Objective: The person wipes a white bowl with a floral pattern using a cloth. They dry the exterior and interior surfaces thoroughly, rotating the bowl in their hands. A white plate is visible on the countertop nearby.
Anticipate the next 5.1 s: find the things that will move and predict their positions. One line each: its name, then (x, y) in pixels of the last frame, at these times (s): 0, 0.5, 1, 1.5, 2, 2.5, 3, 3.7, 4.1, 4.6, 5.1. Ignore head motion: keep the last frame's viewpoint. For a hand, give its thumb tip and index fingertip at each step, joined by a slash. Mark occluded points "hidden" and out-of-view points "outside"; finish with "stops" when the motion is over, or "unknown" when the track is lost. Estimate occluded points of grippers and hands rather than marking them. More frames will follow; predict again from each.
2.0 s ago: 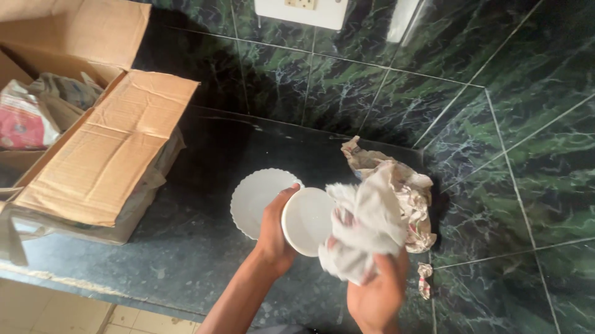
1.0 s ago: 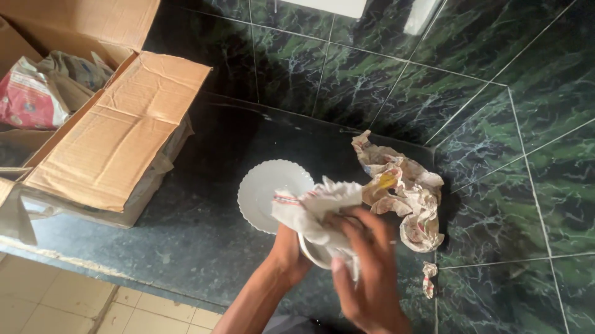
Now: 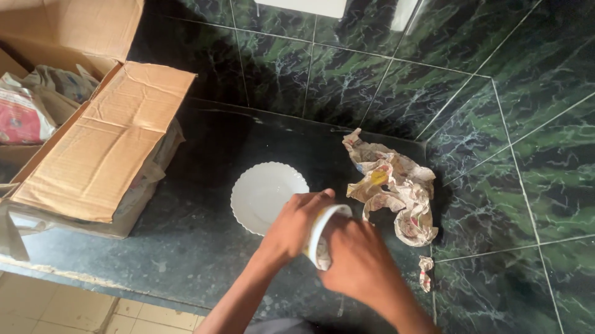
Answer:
small white floral bowl: (321, 230) (339, 227) (333, 224) (325, 217) (335, 221) (312, 220) (304, 204) (331, 228) (333, 228) (345, 208) (333, 223)
white cloth with red stitching: (324, 252) (340, 264) (296, 316) (439, 227) (354, 250) (380, 281) (394, 210) (358, 224) (344, 261) (327, 241) (343, 253)
left hand: (326, 193)/(334, 208) (331, 194)/(358, 213) (306, 182)/(347, 187) (296, 179)/(339, 181) (321, 192)/(353, 201) (287, 184)/(323, 187) (291, 186)/(331, 186) (322, 199)/(335, 200) (309, 193)/(334, 205) (302, 175)/(336, 200) (313, 181)/(349, 207)
right hand: (328, 263)/(326, 241) (351, 276)/(338, 252) outside/(326, 318) (475, 235)/(462, 206) (327, 262)/(337, 231) (373, 287)/(380, 284) (438, 207)/(402, 186) (372, 229)/(360, 215) (351, 268)/(338, 243) (334, 251)/(328, 219) (309, 266)/(328, 248)

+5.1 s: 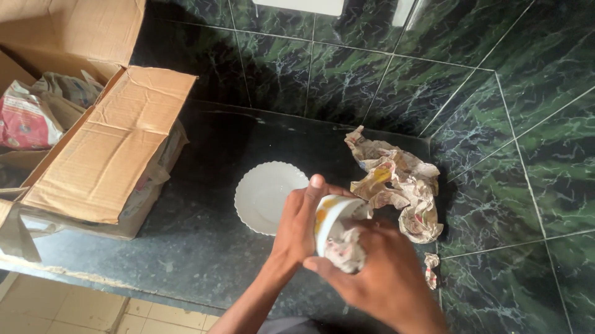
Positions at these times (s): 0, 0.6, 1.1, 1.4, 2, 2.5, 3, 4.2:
small white floral bowl: (335, 219) (334, 217) (325, 215) (328, 215) (335, 227) (334, 219) (328, 216) (322, 211)
white cloth with red stitching: (346, 249) (401, 217) (344, 284) (413, 212) (378, 229) (373, 245) (355, 235) (357, 208)
left hand: (314, 177)/(351, 203) (301, 161)/(345, 187) (294, 161)/(335, 187) (300, 158)/(342, 187) (322, 174)/(349, 202) (312, 166)/(340, 195) (310, 163)/(338, 190) (299, 161)/(332, 183)
right hand: (312, 262)/(331, 244) (400, 222)/(417, 173) (350, 297)/(319, 245) (412, 215)/(425, 184) (378, 234)/(373, 206) (361, 252)/(370, 211) (349, 245)/(348, 204) (348, 258)/(330, 223)

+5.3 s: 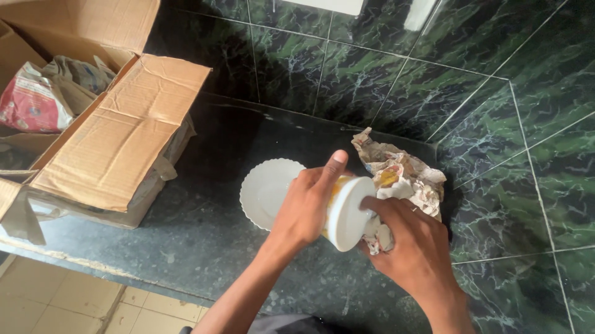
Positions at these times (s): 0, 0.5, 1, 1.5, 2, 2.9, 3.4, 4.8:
small white floral bowl: (348, 212) (343, 213) (339, 216) (340, 236) (368, 227) (336, 227) hidden (363, 213)
white cloth with red stitching: (379, 230) (394, 227) (393, 227) (369, 230) (361, 185) (378, 213) (397, 194) (403, 209)
left hand: (338, 153)/(351, 184) (324, 152)/(354, 189) (319, 164)/(351, 190) (354, 198)/(372, 223) (353, 194)/(373, 201) (329, 191)/(324, 222) (354, 148)/(351, 181) (367, 157)/(346, 199)
right hand: (359, 243)/(367, 205) (365, 236)/(399, 203) (387, 241)/(406, 207) (332, 268)/(343, 250) (403, 208)/(397, 200) (358, 191)/(357, 187) (377, 167)/(373, 173) (453, 193)/(420, 189)

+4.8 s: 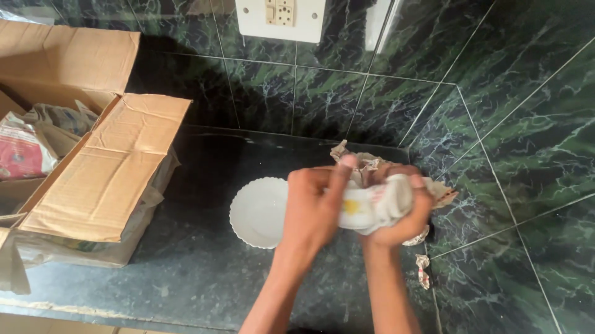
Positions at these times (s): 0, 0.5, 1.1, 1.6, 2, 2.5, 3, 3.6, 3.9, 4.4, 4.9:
small white floral bowl: (353, 210) (350, 196) (328, 186) (327, 190) (326, 193) (325, 190) (338, 195) (325, 202) (338, 195) (364, 204) (353, 199)
white cloth with red stitching: (389, 201) (394, 198) (376, 187) (362, 208) (358, 188) (361, 186) (387, 189) (353, 190) (376, 196) (394, 196) (400, 187)
left hand: (349, 157)/(336, 198) (313, 159)/(328, 187) (304, 156)/(305, 190) (318, 155)/(321, 189) (289, 159)/(300, 197) (276, 174)/(293, 171) (312, 159)/(311, 197) (284, 171)/(295, 201) (319, 166)/(318, 202) (348, 155)/(339, 202) (310, 158)/(325, 195)
right hand: (428, 181)/(400, 182) (428, 194)/(401, 161) (344, 172)/(351, 153) (338, 190)/(332, 172) (376, 168)/(344, 163) (382, 164)/(357, 156) (378, 170)/(367, 168) (366, 168)/(330, 156) (356, 179)/(351, 154) (417, 178)/(392, 171) (418, 173)/(390, 161)

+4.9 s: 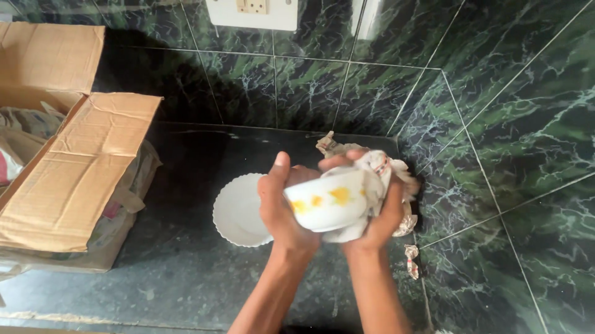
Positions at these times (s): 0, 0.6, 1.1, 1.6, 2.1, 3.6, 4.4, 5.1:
small white floral bowl: (325, 200) (312, 200) (319, 202) (297, 180) (333, 197) (307, 183) (303, 189) (290, 213)
white cloth with red stitching: (375, 186) (355, 191) (359, 215) (325, 203) (371, 191) (345, 171) (338, 226) (340, 215)
left hand: (279, 158)/(295, 198) (263, 158)/(288, 194) (304, 164)/(304, 202) (287, 164)/(291, 200) (300, 156)/(303, 198) (269, 152)/(284, 186) (295, 173)/(295, 199) (253, 181)/(266, 185)
right hand: (393, 172)/(365, 158) (376, 181)/(347, 166) (339, 206)/(338, 189) (314, 196)/(311, 175) (393, 190)/(373, 181) (361, 163)/(338, 149) (312, 204)/(313, 190) (336, 190)/(324, 178)

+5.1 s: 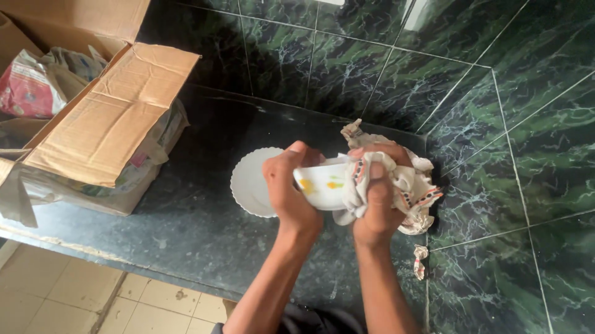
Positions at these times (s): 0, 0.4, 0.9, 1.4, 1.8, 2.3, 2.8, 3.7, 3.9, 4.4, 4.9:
small white floral bowl: (324, 186) (335, 193) (338, 202) (328, 216) (327, 215) (327, 211) (333, 202) (322, 201) (322, 201) (322, 201) hidden
white cloth with red stitching: (381, 187) (363, 231) (363, 225) (348, 234) (344, 235) (344, 235) (362, 244) (360, 249) stops
newspaper-wrapped bowl: (417, 219) (417, 219) (417, 219) (417, 219) (417, 219) (417, 219) (417, 219) (404, 191) (407, 192) (383, 179) (342, 193)
left hand: (291, 151)/(302, 157) (314, 179)/(306, 192) (325, 207)/(323, 198) (324, 225)/(311, 208) (323, 225)/(311, 209) (320, 215)/(316, 211) (335, 205)/(327, 200) (373, 223)/(375, 220) (370, 223)/(371, 216) (359, 187)/(364, 184) (315, 175)/(338, 172)
right hand: (373, 172)/(361, 160) (384, 179)/(339, 173) (354, 214)/(352, 207) (341, 221)/(340, 219) (339, 222)/(338, 219) (341, 220)/(341, 209) (363, 234)/(372, 219) (386, 219)/(393, 207) (397, 220)/(402, 217) (367, 225)/(366, 211) (381, 210)/(370, 209)

